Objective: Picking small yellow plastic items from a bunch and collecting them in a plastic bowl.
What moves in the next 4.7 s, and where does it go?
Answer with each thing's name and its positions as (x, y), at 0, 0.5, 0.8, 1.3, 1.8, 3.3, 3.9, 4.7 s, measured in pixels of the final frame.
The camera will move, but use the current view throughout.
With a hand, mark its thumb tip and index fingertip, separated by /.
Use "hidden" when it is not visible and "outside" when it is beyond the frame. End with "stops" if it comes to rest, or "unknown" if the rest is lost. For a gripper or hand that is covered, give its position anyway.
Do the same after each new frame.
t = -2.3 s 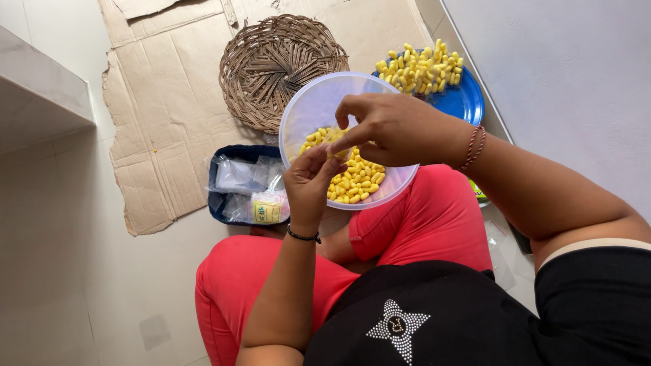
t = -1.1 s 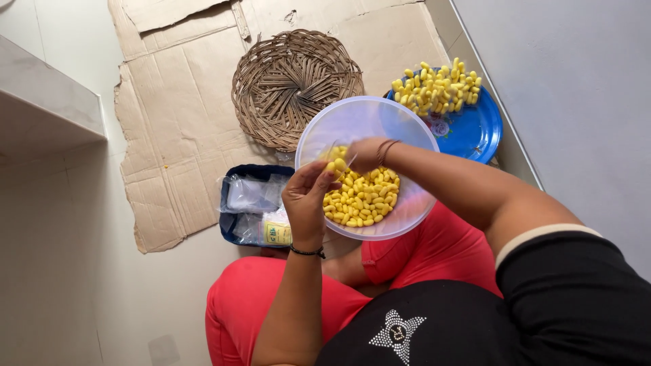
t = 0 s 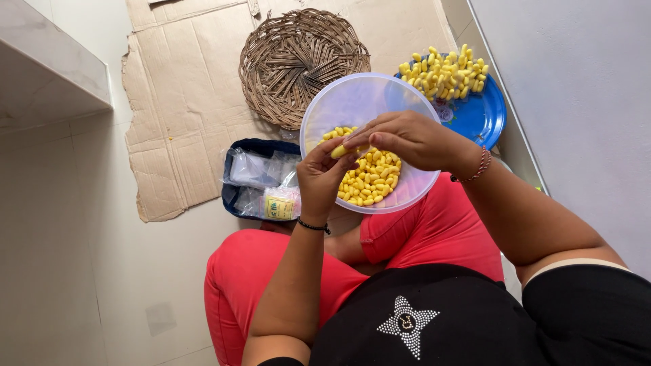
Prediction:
small clear bag of yellow pieces: (346, 148) (344, 145) (340, 143) (323, 138) (324, 140) (349, 153) (349, 156) (325, 140)
left hand: (355, 155)/(344, 137) (348, 151)/(339, 137) (343, 149)/(338, 137) (322, 143)/(316, 133) (322, 144)/(317, 134) (351, 158)/(344, 144) (350, 160)/(346, 146) (320, 146)/(314, 134)
right hand: (371, 133)/(348, 145) (368, 136)/(361, 142) (358, 136)/(355, 143) (357, 165)/(348, 157) (366, 148)/(353, 142) (371, 144)/(362, 147) (365, 146)/(364, 151) (363, 171)/(359, 161)

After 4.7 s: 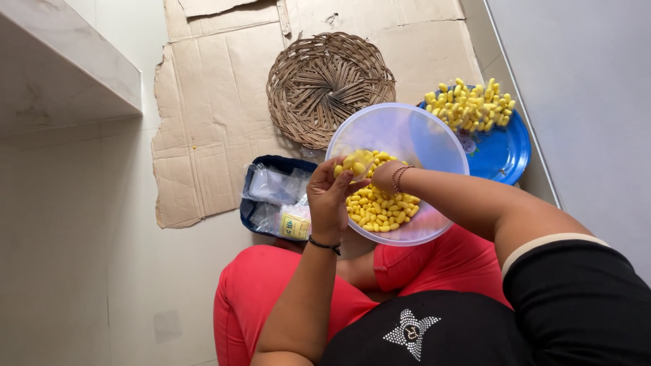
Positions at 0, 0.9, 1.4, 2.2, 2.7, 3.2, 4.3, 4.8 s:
small clear bag of yellow pieces: (352, 167) (351, 171) (360, 174) (365, 176) (356, 172) (350, 168) (352, 170) (360, 173)
small yellow oblong piece: hidden (387, 153) (368, 169) hidden hidden hidden hidden hidden
small yellow oblong piece: hidden hidden hidden hidden hidden hidden (382, 145) (380, 159)
left hand: (347, 172)/(342, 160) (350, 176)/(343, 164) (357, 178)/(350, 166) (360, 181)/(354, 167) (350, 177)/(345, 166) (343, 171)/(339, 162) (350, 173)/(345, 163) (357, 177)/(352, 165)
right hand: (381, 194)/(378, 184) (388, 155)/(391, 145) (376, 165)/(380, 162) (381, 169)/(379, 171) (384, 133)/(375, 136) (392, 188)/(381, 173) (389, 146)/(387, 134) (388, 157)/(385, 154)

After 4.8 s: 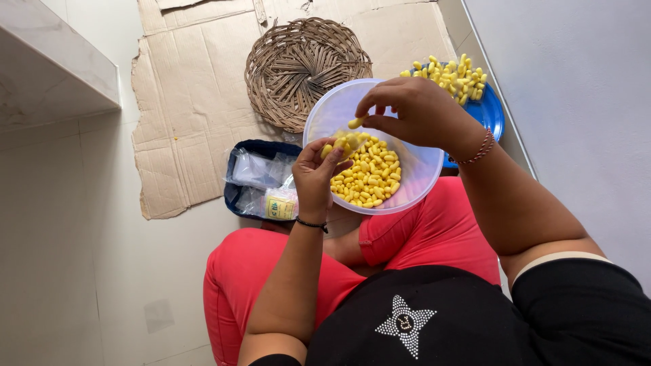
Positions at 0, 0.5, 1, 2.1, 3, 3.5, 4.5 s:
small clear bag of yellow pieces: (341, 145) (346, 148) (347, 145) (488, 83) (461, 91) (462, 90) hidden
left hand: (338, 149)/(333, 138) (346, 150)/(340, 139) (345, 152)/(340, 139) (365, 183)/(361, 168) (365, 187)/(364, 181) (364, 188)/(361, 182) (225, 169)/(224, 166)
right hand: (364, 120)/(360, 117) (346, 128)/(348, 121) (353, 131)/(355, 131) (496, 85)/(503, 84) (468, 88)/(471, 87) (465, 91)/(469, 84) (441, 117)/(440, 101)

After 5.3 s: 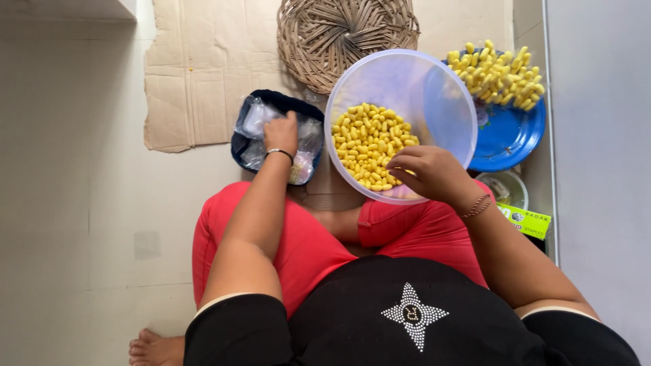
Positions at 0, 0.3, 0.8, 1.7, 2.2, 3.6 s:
small empty clear plastic bag: hidden hidden (262, 121) (305, 129) (381, 120) (386, 132)
left hand: (290, 124)/(291, 120) (294, 135)/(289, 127) (289, 124)/(290, 122) (297, 121)/(301, 123) (367, 106)/(369, 110) (383, 138)/(359, 135)
right hand: (393, 170)/(394, 170) (389, 172)/(389, 171) (391, 174)/(390, 172) (363, 133)/(360, 122) (393, 123)/(390, 123) (411, 143)/(407, 131)

